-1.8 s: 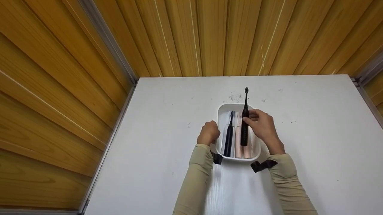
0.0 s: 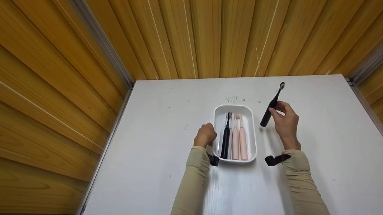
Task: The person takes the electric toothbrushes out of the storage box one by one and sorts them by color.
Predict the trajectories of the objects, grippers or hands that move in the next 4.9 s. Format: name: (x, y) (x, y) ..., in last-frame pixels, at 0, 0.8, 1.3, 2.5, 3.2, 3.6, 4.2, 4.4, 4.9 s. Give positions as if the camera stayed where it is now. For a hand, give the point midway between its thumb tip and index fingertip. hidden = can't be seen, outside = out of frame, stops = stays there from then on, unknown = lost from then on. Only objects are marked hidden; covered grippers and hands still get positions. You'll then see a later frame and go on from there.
right hand: (276, 107) (272, 107) (271, 108) (271, 108) (277, 110) (275, 111) (251, 117) (246, 120) (236, 130)

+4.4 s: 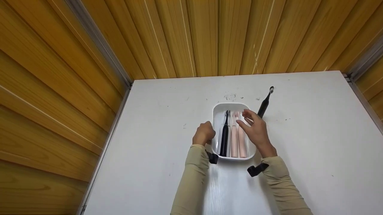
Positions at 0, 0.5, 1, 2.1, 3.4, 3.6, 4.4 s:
black electric toothbrush: (225, 135) (225, 135) (225, 135) (220, 134) (221, 131) (221, 128) (243, 113)
right hand: (244, 117) (235, 127) (231, 131) (226, 131) (223, 129) (225, 126) (247, 112)

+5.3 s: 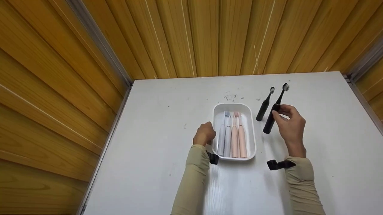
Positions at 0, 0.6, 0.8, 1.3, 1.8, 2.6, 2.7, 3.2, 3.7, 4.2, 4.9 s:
right hand: (279, 110) (282, 111) (282, 109) (282, 106) (283, 107) (287, 110) (286, 111) (264, 116) (237, 124) (230, 129) (226, 130)

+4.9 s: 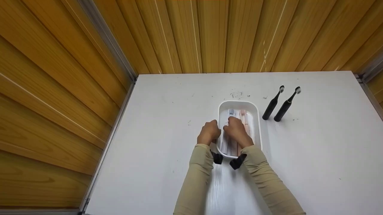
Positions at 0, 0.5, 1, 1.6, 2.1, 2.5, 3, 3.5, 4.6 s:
white electric toothbrush: (226, 132) (225, 131) (224, 130) (223, 129) (231, 123) (244, 114) (267, 108) (282, 110) (273, 119)
right hand: (231, 128) (230, 126) (228, 127) (226, 128) (235, 121) (249, 114) (272, 108) (286, 111) (277, 120)

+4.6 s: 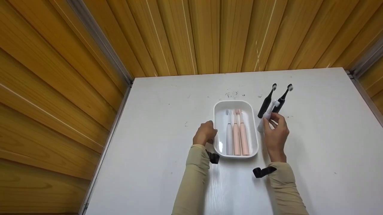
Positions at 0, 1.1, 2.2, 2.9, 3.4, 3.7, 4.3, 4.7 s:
white electric toothbrush: (229, 133) (229, 133) (229, 133) (222, 131) (222, 131) (222, 129) (229, 125) (235, 122)
right hand: (272, 118) (275, 122) (235, 133) (226, 137) (227, 138) (227, 135) (233, 129) (239, 127)

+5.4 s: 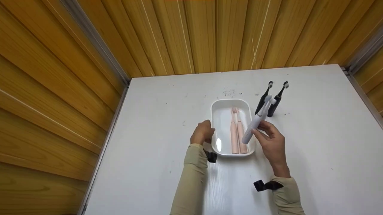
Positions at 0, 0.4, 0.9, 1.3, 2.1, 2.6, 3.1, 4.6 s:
white electric toothbrush: (256, 121) (277, 121) (283, 117) (280, 114) stops
right hand: (258, 128) (278, 127) (285, 123) (283, 120) (282, 120) (282, 121) (291, 123) (238, 133)

